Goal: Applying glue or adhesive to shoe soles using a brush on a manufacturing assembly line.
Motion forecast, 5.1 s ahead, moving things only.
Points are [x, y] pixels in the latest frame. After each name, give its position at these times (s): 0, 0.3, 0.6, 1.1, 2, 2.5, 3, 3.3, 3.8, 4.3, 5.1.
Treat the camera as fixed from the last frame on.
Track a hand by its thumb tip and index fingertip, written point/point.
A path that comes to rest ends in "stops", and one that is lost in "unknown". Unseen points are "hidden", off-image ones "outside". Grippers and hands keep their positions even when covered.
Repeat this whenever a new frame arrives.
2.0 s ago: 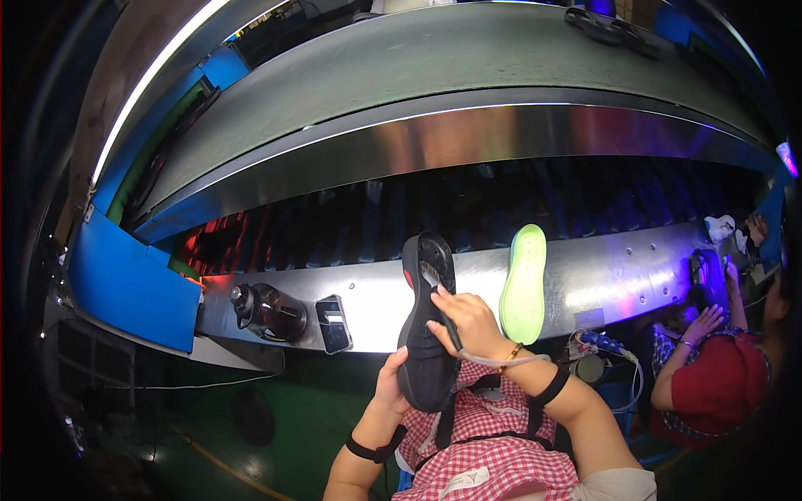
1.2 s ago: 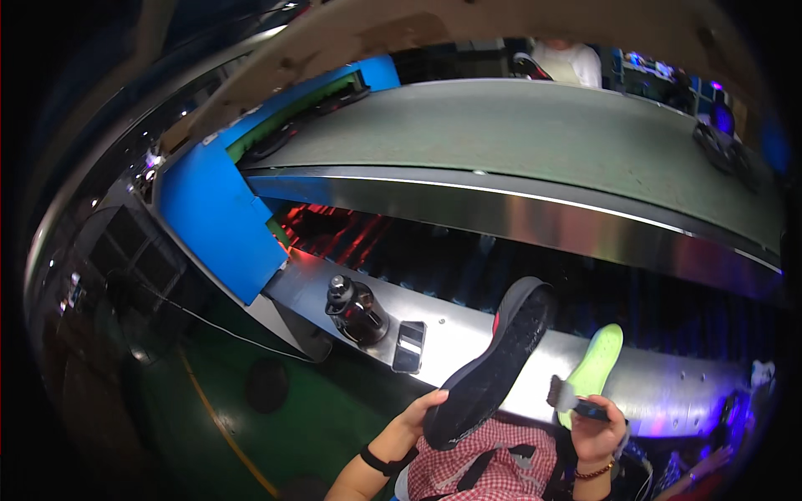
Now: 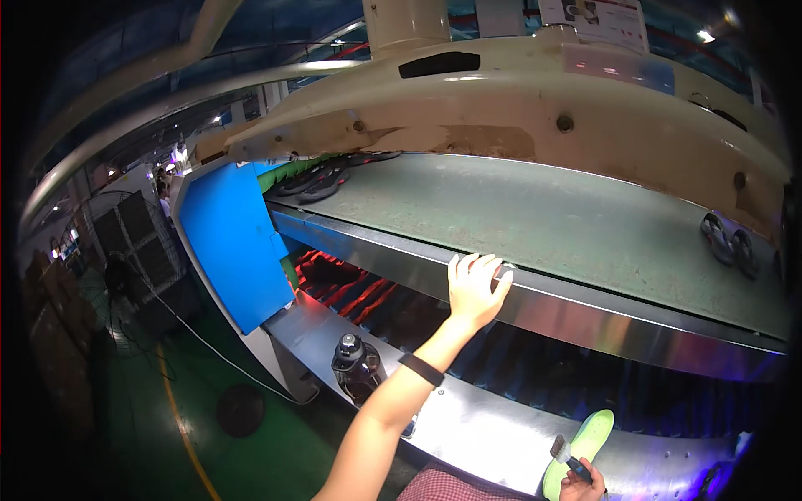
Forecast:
glue brush with feed tube: [573, 462] [588, 463] [587, 468] [582, 469] [587, 465] [594, 462] [581, 471] [581, 470] hidden hidden hidden
left hand: [507, 276]/[497, 260] [503, 275]/[496, 262] [496, 276]/[493, 261] [499, 277]/[494, 261] [503, 278]/[496, 261] [505, 277]/[499, 260] [489, 265]/[485, 263] [569, 255]/[570, 236] [665, 263]/[672, 236] [703, 256]/[701, 239] [687, 280]/[681, 265]
right hand: [597, 460]/[584, 453] [609, 465]/[597, 457] [609, 478]/[596, 469] [606, 477]/[593, 470] [602, 463]/[593, 454] [614, 464]/[603, 457] [599, 474]/[587, 466] [578, 476]/[582, 465] unknown

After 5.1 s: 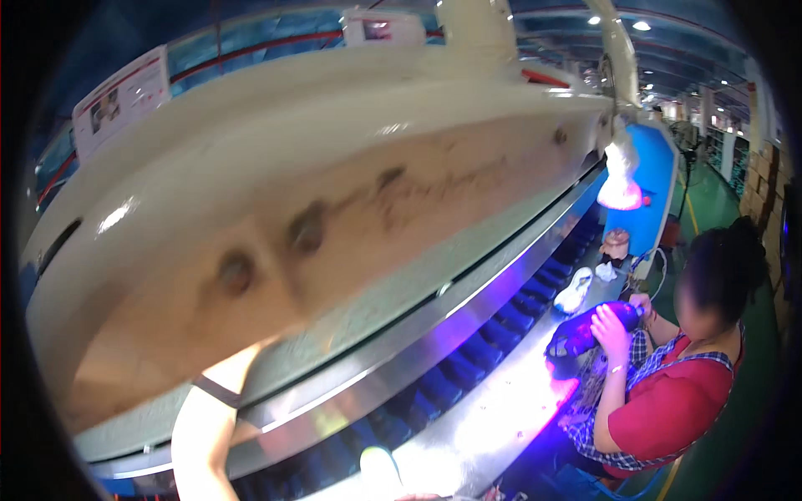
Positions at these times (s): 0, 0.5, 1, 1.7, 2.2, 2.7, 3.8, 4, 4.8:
black shoe sole with red accent: hidden [147, 396] [167, 481] outside outside outside outside outside outside
left hand: [303, 314]/[292, 299] [166, 420]/[158, 419] outside/[207, 497] outside outside outside outside outside outside

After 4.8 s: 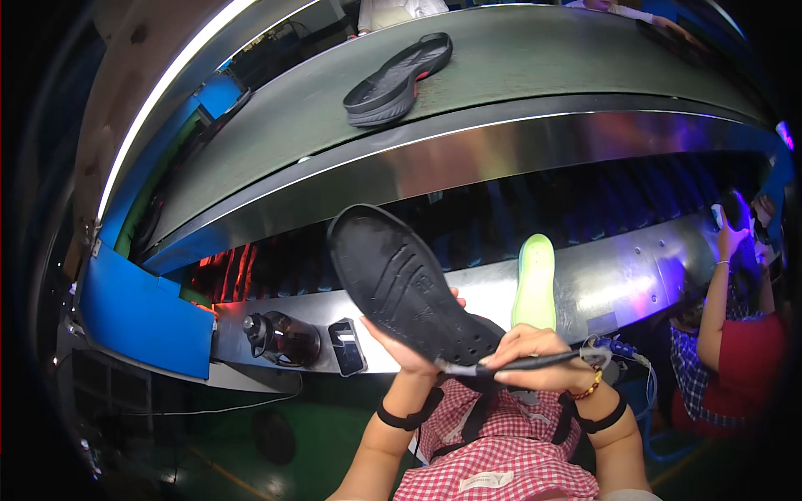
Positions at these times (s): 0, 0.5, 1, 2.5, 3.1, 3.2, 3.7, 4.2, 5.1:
glue brush with feed tube: [506, 366] [521, 356] [514, 358] [538, 385] [545, 377] [538, 366] [486, 356] [478, 377] [512, 384]
black shoe sole with red accent: [411, 298] [378, 298] [394, 259] [480, 346] [452, 330] [432, 316] [454, 330] [431, 333] [370, 327]
left hand: [354, 318]/[425, 275] [319, 325]/[396, 273] [361, 358]/[419, 279] [438, 337]/[469, 339] [372, 320]/[409, 319] [381, 297]/[420, 287] [391, 312]/[451, 292] [359, 326]/[426, 286] [302, 359]/[359, 280]
right hand: [501, 379]/[491, 366] [516, 368]/[510, 350] [517, 367]/[506, 350] [538, 386]/[518, 382] [540, 390]/[529, 376] [533, 382]/[525, 362] [481, 362]/[477, 350] [470, 386]/[460, 375] [511, 394]/[498, 387]

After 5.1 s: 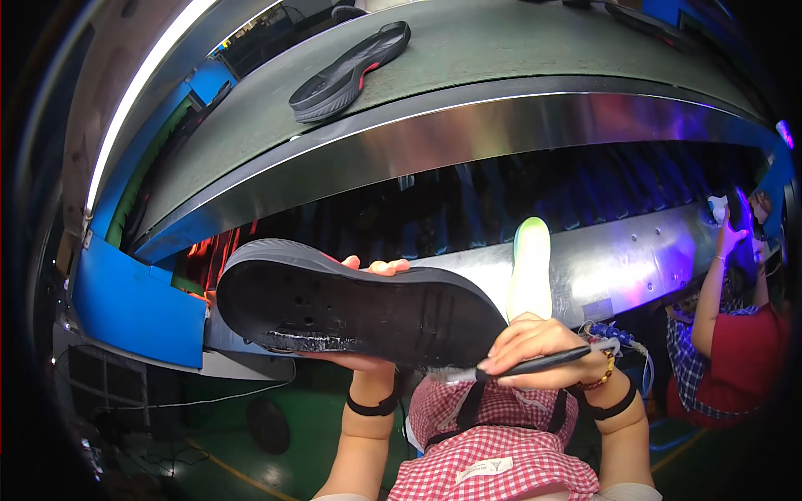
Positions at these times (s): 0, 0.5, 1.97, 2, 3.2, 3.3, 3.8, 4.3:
glue brush with feed tube: [511, 368] [522, 342] [517, 378] [518, 381] [519, 336] [540, 297] [563, 270] [544, 352]
black shoe sole with red accent: [363, 308] [359, 289] [495, 316] [496, 316] [488, 306] [486, 305] [484, 307] [434, 292]
left hand: [292, 343]/[351, 257] [280, 318]/[352, 238] [457, 313]/[486, 319] [459, 315]/[487, 321] [442, 309]/[480, 310] [443, 310]/[481, 310] [447, 314]/[480, 312] [377, 328]/[425, 316]
right hand: [509, 379]/[496, 371] [522, 357]/[512, 341] [525, 396]/[500, 390] [526, 395]/[500, 388] [519, 343]/[504, 330] [538, 299]/[528, 290] [567, 264]/[559, 262] [561, 357]/[549, 348]

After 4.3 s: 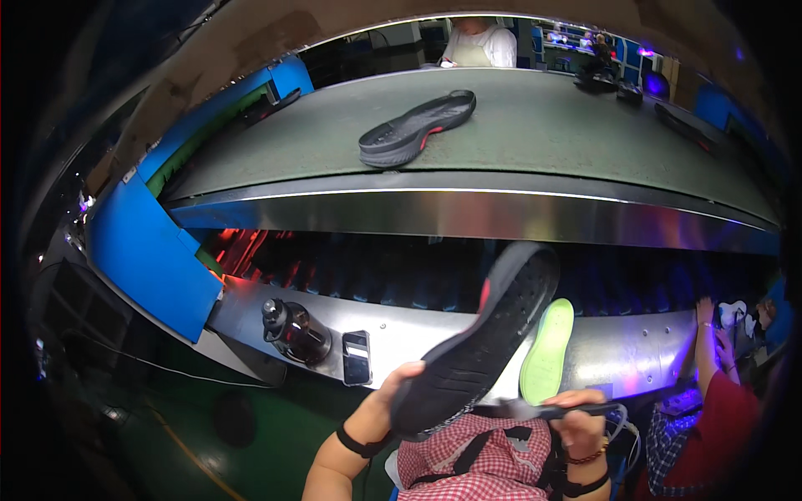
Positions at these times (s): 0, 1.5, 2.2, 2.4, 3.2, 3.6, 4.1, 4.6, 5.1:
glue brush with feed tube: [555, 411] [583, 371] [536, 338] [525, 331] [532, 359] [513, 393] [530, 395] [543, 425] [549, 402]
black shoe sole with red accent: [479, 343] [276, 148] stops
black shoe sole with red accent: [416, 129] [413, 332] [497, 375] [497, 373] [486, 371] [479, 362] [436, 337] [425, 325] [435, 315]
left hand: [416, 362]/[459, 362] [373, 349]/[435, 320] [443, 354]/[511, 350] [446, 352]/[506, 344] [431, 349]/[495, 339] [419, 341]/[484, 328] [376, 346]/[459, 310] [359, 340]/[447, 295] [367, 329]/[445, 285]
right hand: [568, 417]/[560, 408] [581, 376]/[583, 362] [533, 337]/[529, 327] [519, 332]/[516, 323] [521, 365]/[522, 349] [505, 403]/[502, 388] [520, 404]/[520, 390] [535, 440]/[531, 427] [548, 412]/[546, 397]

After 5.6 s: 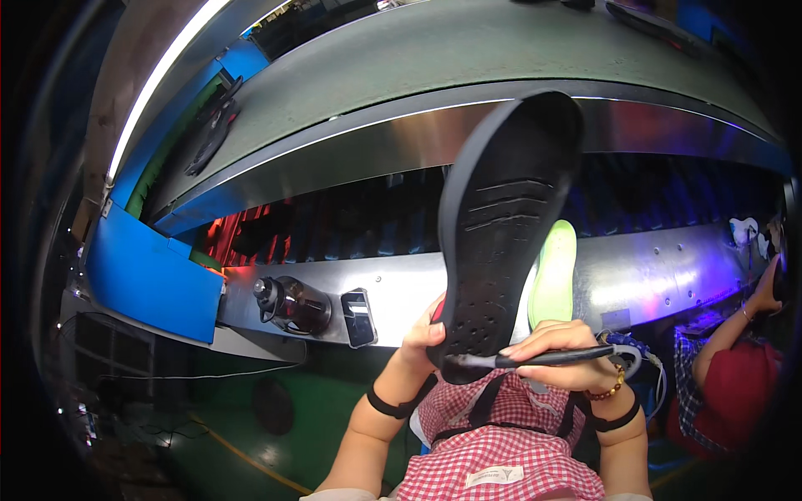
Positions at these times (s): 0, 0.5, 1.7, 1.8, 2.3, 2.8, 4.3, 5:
glue brush with feed tube: [526, 359] [542, 385] [570, 335] [565, 321] [529, 322] [532, 334] [521, 356] [533, 358]
black shoe sole with red accent: [501, 240] [531, 299] [483, 315] [482, 311] [490, 319] [483, 340] [421, 308] [396, 304]
left hand: [439, 333]/[482, 286] [479, 332]/[504, 313] [394, 314]/[436, 314] [385, 313]/[428, 311] [428, 287]/[494, 285] [440, 314]/[486, 311] [345, 315]/[406, 254] [313, 337]/[387, 255]
right hand: [520, 374]/[512, 357] [538, 397]/[521, 387] [564, 350]/[556, 337] [560, 340]/[553, 325] [520, 329]/[516, 318] [525, 338]/[521, 331] [511, 369]/[506, 355] [525, 373]/[518, 360]

